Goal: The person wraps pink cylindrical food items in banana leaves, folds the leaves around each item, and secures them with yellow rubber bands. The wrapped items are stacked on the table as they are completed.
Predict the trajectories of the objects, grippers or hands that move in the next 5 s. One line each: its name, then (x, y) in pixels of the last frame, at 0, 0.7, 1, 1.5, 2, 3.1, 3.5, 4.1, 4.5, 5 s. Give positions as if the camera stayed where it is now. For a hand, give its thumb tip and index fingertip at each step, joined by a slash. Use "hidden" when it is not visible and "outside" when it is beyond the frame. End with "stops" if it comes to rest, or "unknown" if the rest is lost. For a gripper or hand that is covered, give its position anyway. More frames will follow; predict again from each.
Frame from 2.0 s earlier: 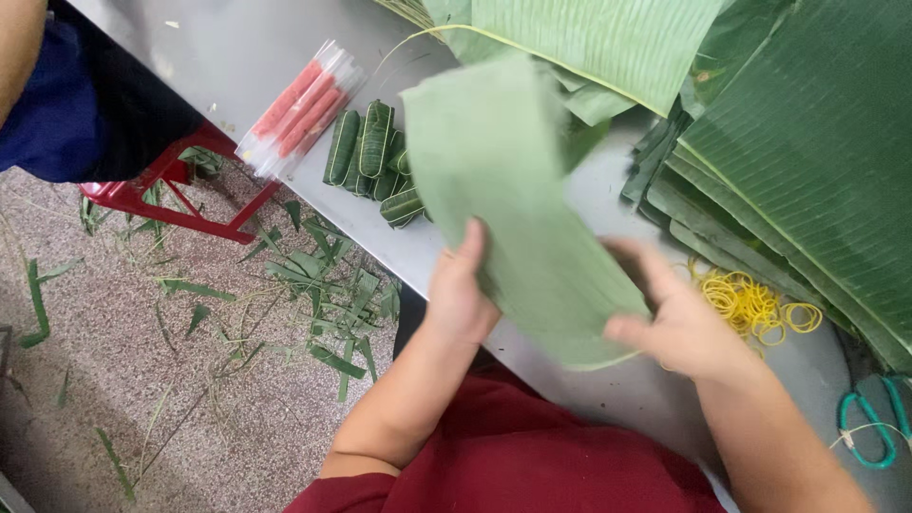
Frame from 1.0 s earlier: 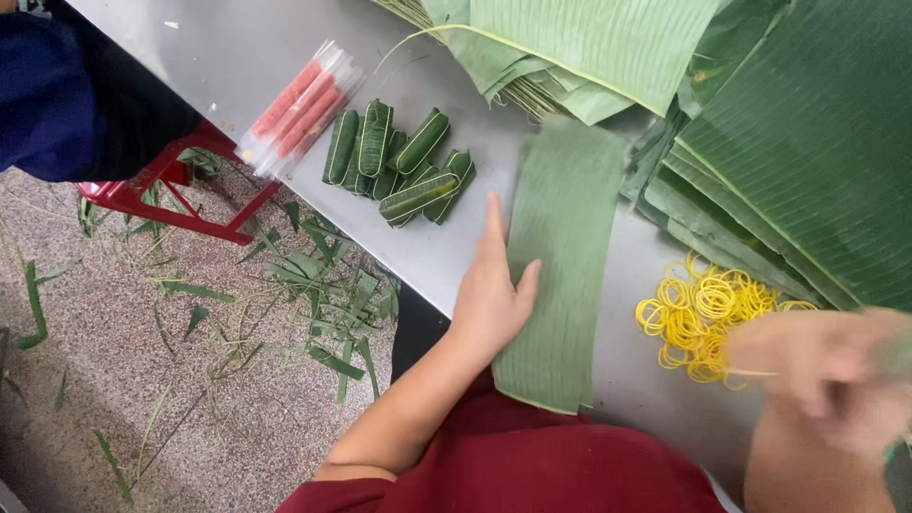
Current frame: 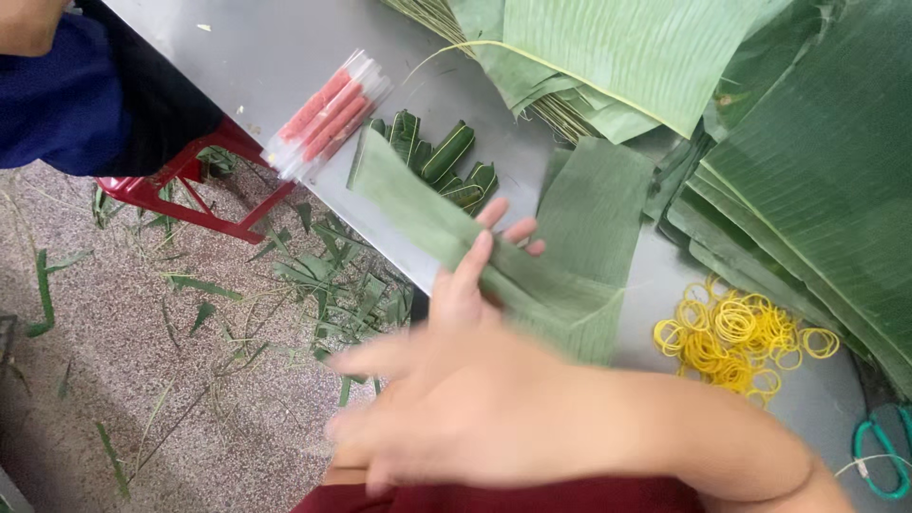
narrow banana leaf piece: (463, 235) (362, 248) (489, 243) (551, 311) (555, 343) (659, 227) (750, 233) (596, 337) (582, 363) (598, 350)
broad pale banana leaf sheet: (620, 54) (620, 54) (649, 39) (572, 148) (574, 199) (675, 83) stops
left hand: (476, 238)/(488, 205) (339, 229)/(360, 183) (491, 251)/(520, 228) (486, 220)/(517, 193) (500, 226)/(523, 212) (557, 290)/(582, 281) (611, 337)/(611, 309) (559, 286)/(584, 289) (589, 335)/(597, 317) (574, 361)/(554, 355)
right hand: (427, 420)/(419, 385) (554, 161)/(557, 136) (574, 79)/(587, 44) (610, 240)/(586, 234) (643, 258)/(610, 235) (678, 241)/(674, 240) (734, 243)/(746, 212) (612, 302)/(607, 275) (597, 307)/(606, 279) (627, 322)/(617, 300)

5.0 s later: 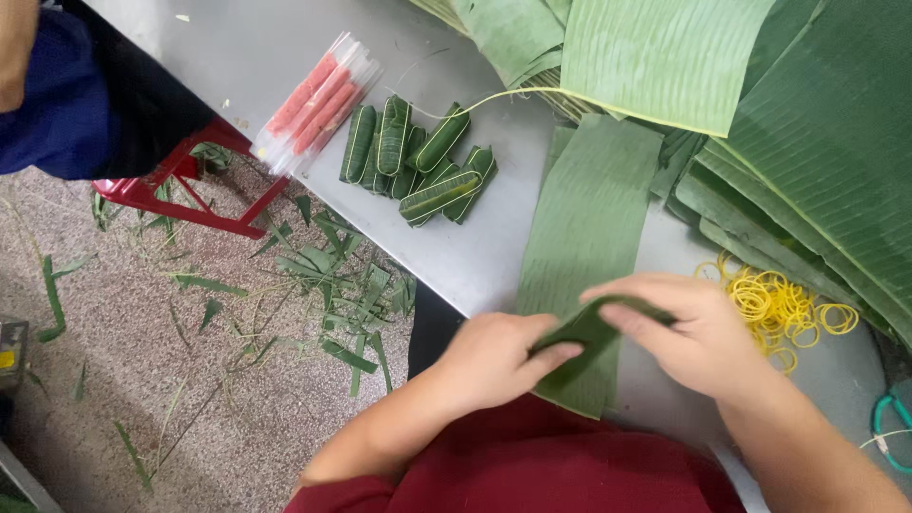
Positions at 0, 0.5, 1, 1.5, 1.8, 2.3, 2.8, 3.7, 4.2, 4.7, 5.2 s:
long banana leaf wrapper: (587, 235) (587, 235) (587, 235) (587, 235) (587, 235) (587, 235) (587, 235) (607, 211) (612, 230) (604, 225) (606, 215)
narrow banana leaf piece: (587, 342) (589, 272) (587, 266) (589, 264) (589, 261) (589, 261) (595, 266) (588, 255) (583, 291) (597, 290) (592, 279)
pink food stick in plastic: hidden hidden hidden (348, 97) (568, 312) (581, 313) (582, 305) (568, 274) hidden hidden hidden
left hand: (568, 351)/(548, 344) (520, 336)/(496, 337) (321, 101)/(303, 76) (364, 130)/(347, 117) (552, 319)/(572, 289) (539, 306)/(528, 308) (560, 347)/(568, 305) (561, 373)/(581, 344) (557, 371)/(573, 349) (574, 313)/(572, 293) (572, 296)/(571, 278)
right hand: (621, 310)/(610, 288) (581, 341)/(555, 311) (577, 347)/(551, 308) (559, 349)/(553, 302) (590, 332)/(575, 294) (618, 325)/(626, 333) (600, 344)/(598, 307) (602, 303)/(594, 274) (593, 389)/(587, 324) (584, 350)/(586, 315) (593, 315)/(592, 285)

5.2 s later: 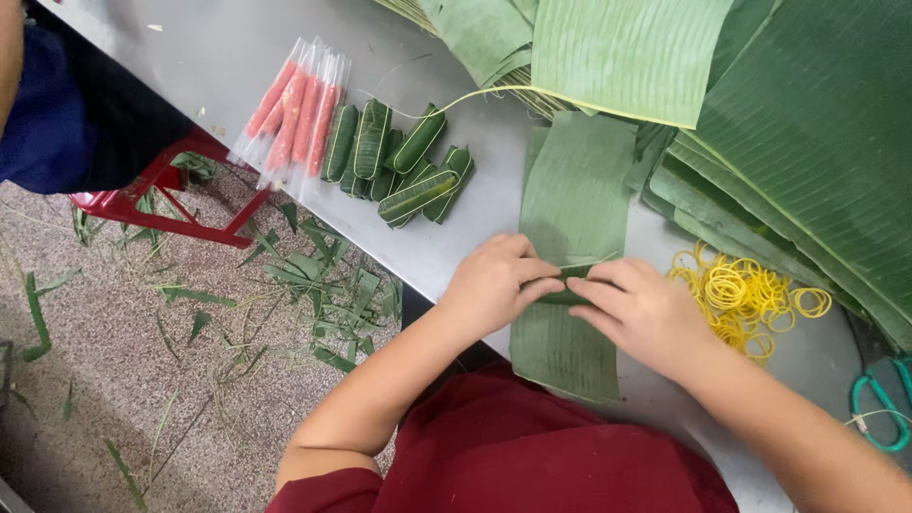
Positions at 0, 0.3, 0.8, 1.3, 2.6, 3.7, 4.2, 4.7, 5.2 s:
long banana leaf wrapper: (576, 214) (580, 208) (581, 192) (578, 200) (584, 302) (582, 337) (581, 328) (598, 331) (592, 329)
left hand: (557, 294)/(555, 276) (563, 281)/(557, 261) (570, 234)/(565, 210) (560, 237)/(557, 197) (567, 346)/(575, 239) (558, 323)/(592, 331) (564, 367)/(581, 273) (603, 366)/(582, 276) (593, 392)/(579, 262)
right hand: (579, 312)/(575, 283) (580, 282)/(583, 256) (590, 246)/(595, 219) (592, 247)/(587, 216) (575, 330)/(581, 258) (555, 345)/(559, 306) (592, 292)/(573, 291) (626, 288)/(601, 277) (701, 274)/(715, 264)

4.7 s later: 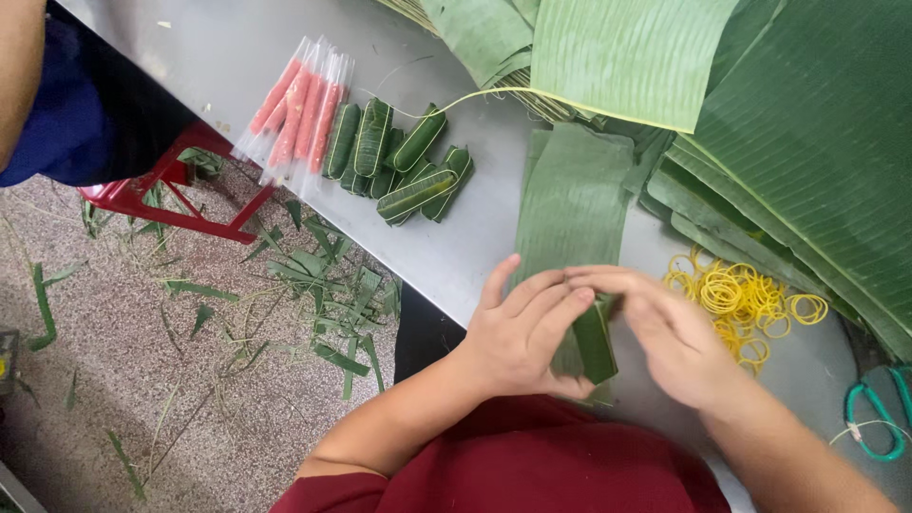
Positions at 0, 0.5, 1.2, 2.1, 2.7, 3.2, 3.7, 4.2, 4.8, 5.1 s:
long banana leaf wrapper: (594, 339) (589, 337) (555, 330) (467, 243) (532, 319) (558, 314) (420, 207) (388, 164) stops
broad pale banana leaf sheet: (624, 57) (624, 57) (624, 57) (624, 57) (624, 57) (624, 57) (624, 57) (528, 139) (623, 161) (537, 199)
yellow rubber band: hidden hidden (615, 299) (525, 303) (564, 318) (572, 326) (418, 207) (384, 166) stops
left hand: (600, 372)/(579, 283) (589, 399)/(576, 270) (544, 392)/(590, 276) (509, 290)/(475, 217) (580, 361)/(508, 258) (562, 379)/(568, 256) (438, 256)/(414, 174) (434, 230)/(435, 191) (391, 198)/(416, 183) (517, 248)/(531, 221)
right hand: (624, 296)/(599, 284) (700, 282)/(715, 272) (632, 297)/(622, 300) (631, 401)/(598, 390) (580, 325)/(557, 278) (589, 287)/(561, 271) (645, 128)/(624, 139) (632, 236)/(618, 239) (683, 294)/(651, 299) (566, 313)/(569, 280)

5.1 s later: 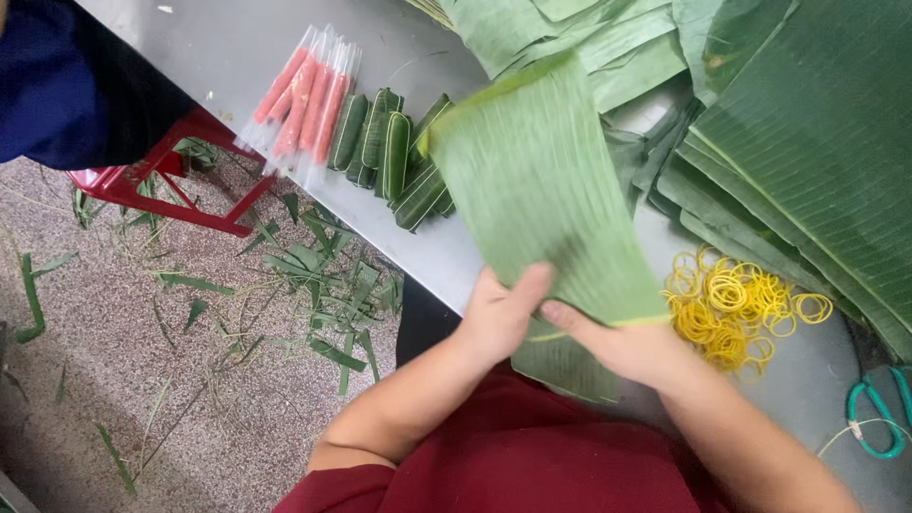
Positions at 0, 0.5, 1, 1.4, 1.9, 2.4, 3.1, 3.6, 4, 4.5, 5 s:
broad pale banana leaf sheet: (542, 192) (482, 196) (485, 181) (363, 202) (519, 189) (549, 318) (569, 270) (558, 268) (558, 275) stops
pink food stick in plastic: hidden hidden hidden hidden hidden hidden hidden hidden (361, 111) (558, 295) (560, 303)
thin yellow-green leaf rib: hidden (574, 303) (549, 318) (577, 294) (223, 341) hidden hidden hidden hidden hidden hidden
left hand: (521, 242)/(534, 216) (463, 216)/(486, 202) (487, 229)/(532, 211) (422, 217)/(449, 205) (520, 265)/(515, 227) (532, 272)/(557, 275) (495, 265)/(490, 244) (312, 97)/(295, 88) (365, 159)/(353, 119) (524, 281)/(542, 267) (527, 298)/(512, 307)
right hand: (569, 307)/(571, 275) (713, 272)/(657, 307) (579, 292)/(575, 324) (645, 258)/(632, 287) (509, 392)/(494, 312) (554, 378)/(540, 315) (586, 300)/(575, 271) (540, 337)/(527, 299) (542, 333)/(535, 292) (591, 318)/(574, 308) (588, 314)/(609, 327)

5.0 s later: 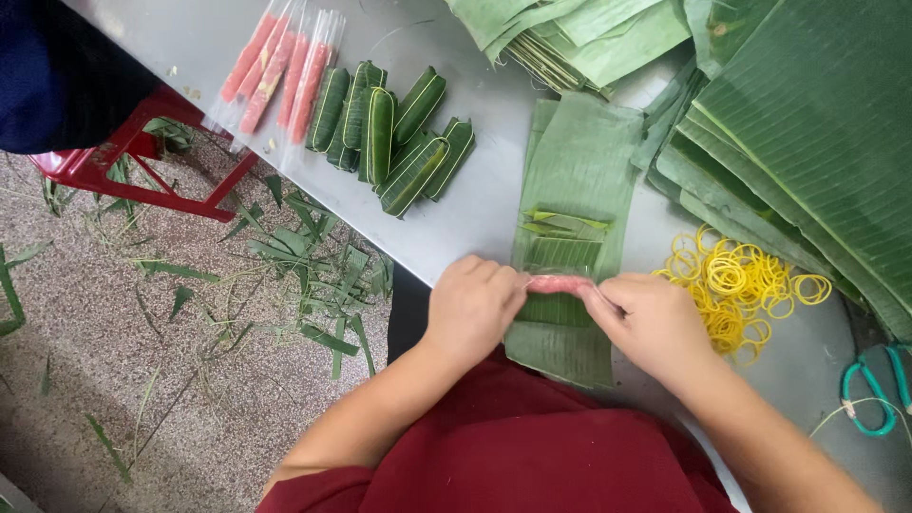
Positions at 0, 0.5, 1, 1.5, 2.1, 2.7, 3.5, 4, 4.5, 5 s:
broad pale banana leaf sheet: (561, 259) (567, 250) (567, 254) (552, 263) (571, 290) (577, 283) hidden hidden hidden hidden
pink food stick in plastic: (557, 285) (562, 286) (543, 280) (524, 274) hidden hidden hidden hidden hidden hidden
long banana leaf wrapper: (577, 178) (577, 178) (577, 178) (575, 201) (577, 207) (584, 204) (592, 185) (578, 197) (559, 214) (564, 275)
left hand: (522, 280)/(507, 289) (551, 307)/(549, 277) (547, 285)/(542, 260) (541, 371)/(544, 359) (559, 286)/(552, 277) (553, 321)/(560, 292) (556, 254)/(550, 230) (558, 245)/(554, 223) (545, 244)/(542, 201) (562, 299)/(570, 248)
right hand: (585, 296)/(606, 308) (578, 308)/(569, 278) (570, 286)/(576, 261) (572, 296)/(569, 270) (582, 310)/(588, 278) (574, 327)/(573, 293) (581, 264)/(586, 236) (582, 262)/(578, 229) (570, 253)/(568, 217) (590, 275)/(565, 228)

